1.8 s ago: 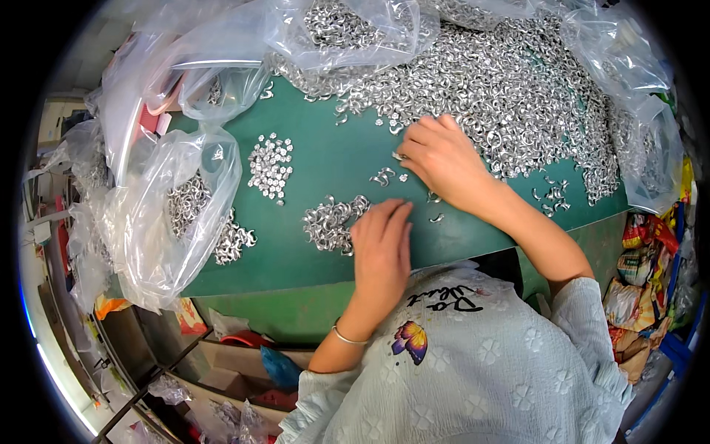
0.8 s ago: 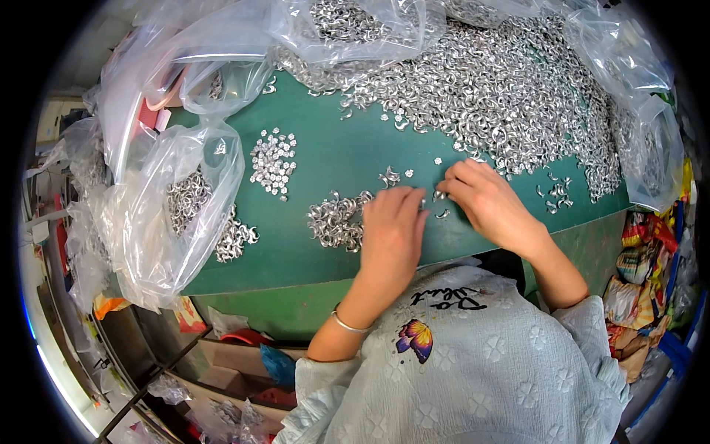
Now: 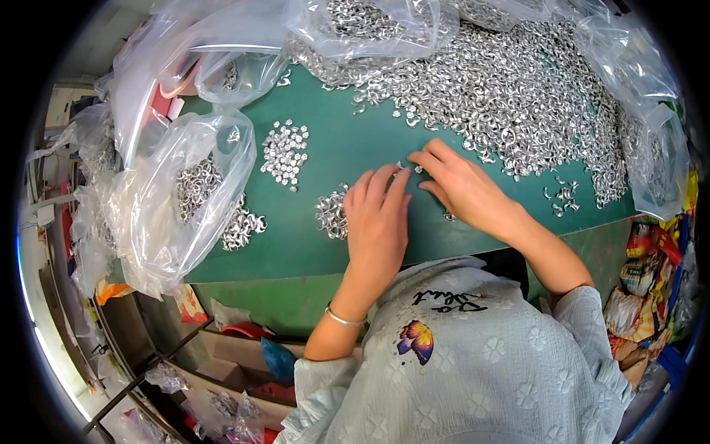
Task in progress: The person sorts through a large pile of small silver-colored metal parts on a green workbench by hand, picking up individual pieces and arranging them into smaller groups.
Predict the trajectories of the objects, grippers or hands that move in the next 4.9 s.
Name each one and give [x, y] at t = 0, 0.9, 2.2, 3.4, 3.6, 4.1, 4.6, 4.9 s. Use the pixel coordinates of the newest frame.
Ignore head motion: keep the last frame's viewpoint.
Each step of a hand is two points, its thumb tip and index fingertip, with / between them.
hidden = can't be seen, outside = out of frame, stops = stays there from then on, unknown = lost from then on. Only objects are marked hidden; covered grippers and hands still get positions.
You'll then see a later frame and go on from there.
small bunch of silver metal parts: [399, 169] [382, 195] hidden hidden hidden hidden hidden hidden
left hand: [408, 196]/[408, 170] [386, 218]/[384, 200] [378, 184]/[371, 167] [430, 214]/[431, 200] [409, 208]/[408, 192] [433, 207]/[437, 185] [395, 193]/[394, 167] [375, 170]/[373, 154]
right hand: [426, 184]/[417, 163] [351, 129]/[334, 114] [424, 157]/[417, 139] [407, 163]/[402, 149] [394, 159]/[396, 151] [418, 157]/[409, 141] [448, 121]/[446, 108] [426, 160]/[427, 151]

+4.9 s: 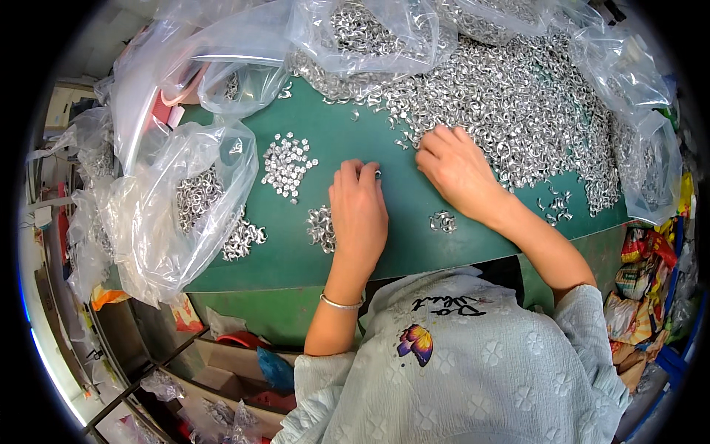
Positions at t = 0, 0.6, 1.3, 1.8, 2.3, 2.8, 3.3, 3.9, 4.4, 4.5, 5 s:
curved silver metal piece: hidden [356, 156] [356, 156] [354, 155] [486, 198] [538, 206] hidden hidden hidden hidden hidden
curved silver metal piece: hidden hidden hidden hidden hidden hidden hidden hidden [389, 169] [389, 169] [408, 183]
left hand: [375, 182]/[373, 166] [389, 194]/[387, 170] [420, 197]/[421, 161] [468, 239]/[471, 209] [450, 232]/[457, 216] [446, 238]/[444, 208] [436, 250]/[433, 232] [447, 233]/[449, 206] [441, 243]/[450, 224] [445, 242]/[452, 221] [400, 192]/[403, 163]
right hand: [425, 172]/[426, 163] [424, 186]/[423, 178] [438, 163]/[435, 155] [369, 163]/[358, 151] [485, 203]/[487, 191] [534, 210]/[535, 200] [274, 217]/[267, 209] [444, 155]/[435, 122] [477, 187]/[473, 165] [457, 184]/[451, 159] [474, 161]/[475, 150]

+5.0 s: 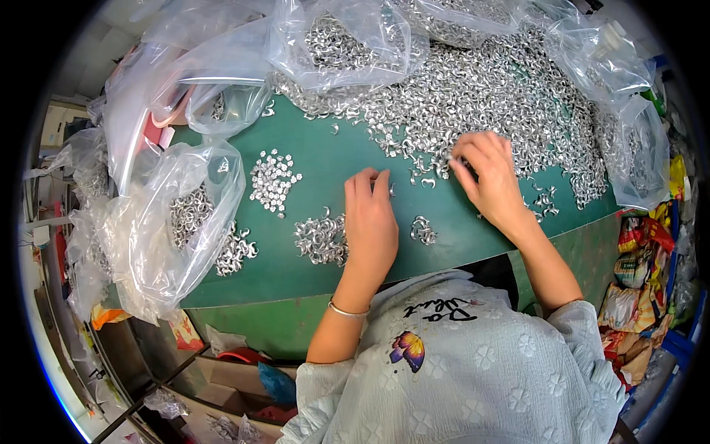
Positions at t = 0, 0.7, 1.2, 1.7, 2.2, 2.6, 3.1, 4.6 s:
left hand: [384, 200]/[385, 172] [403, 216]/[404, 196] [385, 213]/[394, 189] [427, 233]/[434, 209] [434, 245]/[437, 221] [411, 219]/[419, 195] [428, 230]/[436, 209] [400, 205]/[398, 193]
right hand: [454, 164]/[454, 154] [432, 213]/[431, 202] [430, 208]/[430, 202] [449, 177]/[446, 165] [436, 198]/[430, 184] [445, 189]/[443, 178] [434, 183]/[432, 174] [433, 159]/[427, 147]

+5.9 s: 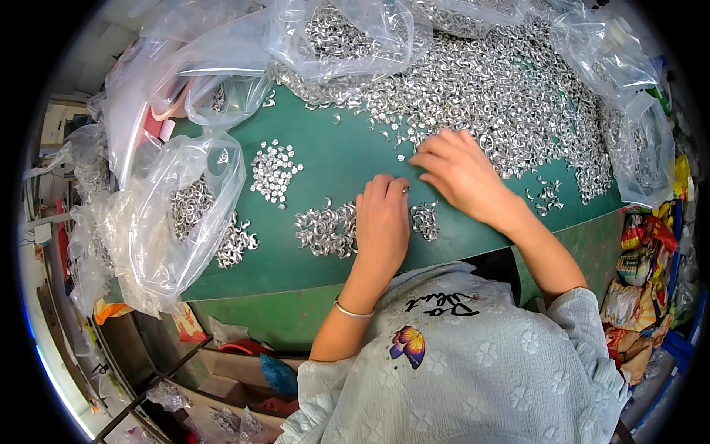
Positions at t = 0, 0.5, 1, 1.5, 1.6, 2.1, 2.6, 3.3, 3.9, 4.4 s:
left hand: [403, 197]/[405, 180] [399, 196]/[398, 169] [397, 197]/[391, 177] [391, 194]/[391, 178] [376, 202]/[375, 187] [372, 217]/[368, 202] [364, 219]/[361, 199] [382, 200]/[380, 183] [367, 210]/[361, 196] [404, 208]/[403, 197]
right hand: [426, 174]/[420, 167] [428, 169]/[429, 164] [423, 183]/[420, 178] [415, 181]/[412, 178] [402, 181]/[402, 180] [402, 182]/[400, 176] [390, 144]/[389, 134] [420, 171]/[413, 161] [408, 198]/[401, 192] [435, 170]/[425, 156]

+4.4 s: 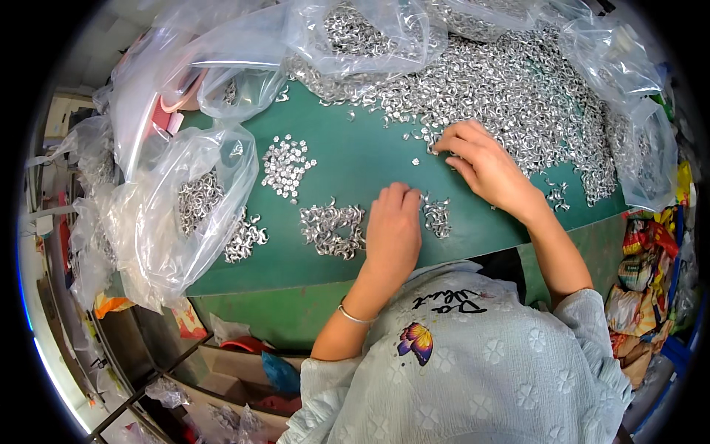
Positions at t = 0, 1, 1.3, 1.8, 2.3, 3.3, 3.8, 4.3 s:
left hand: [416, 205]/[416, 194] [451, 228]/[456, 206] [450, 225]/[457, 207] [442, 224]/[453, 210] [435, 219]/[440, 201] [423, 174]/[428, 150] [450, 206]/[461, 185] [447, 222]/[454, 207]
right hand: [448, 169]/[439, 155] [437, 143]/[427, 113] [423, 105]/[423, 83] [496, 151]/[513, 106] [453, 139]/[476, 103] [469, 167]/[477, 164] [478, 200]/[482, 195] [455, 156]/[449, 137]

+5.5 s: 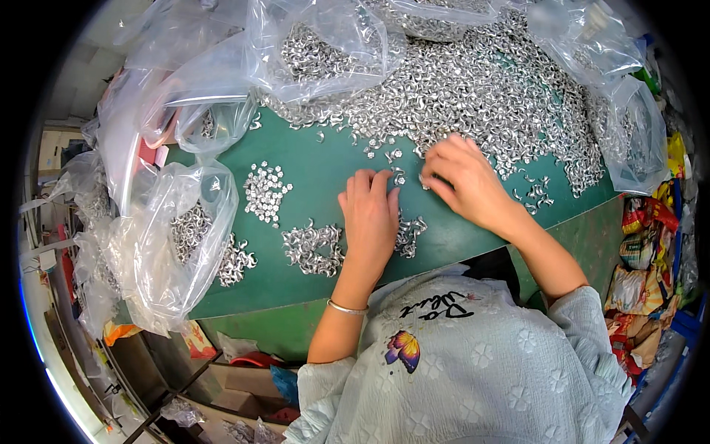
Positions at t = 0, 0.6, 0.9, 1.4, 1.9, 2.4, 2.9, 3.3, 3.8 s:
left hand: [393, 191]/[388, 177] [390, 185]/[389, 177] [411, 201]/[409, 194] [342, 221]/[336, 214] [377, 216]/[375, 208] [385, 222]/[382, 202] [385, 203]/[383, 192] [373, 207]/[370, 192] [366, 210]/[368, 194]
right hand: [426, 187]/[428, 180] [421, 163]/[421, 158] [438, 176]/[435, 168] [439, 187]/[432, 176] [437, 178]/[439, 174] [414, 194]/[414, 189] [428, 203]/[427, 199] [388, 190]/[384, 184] [418, 164]/[412, 153]

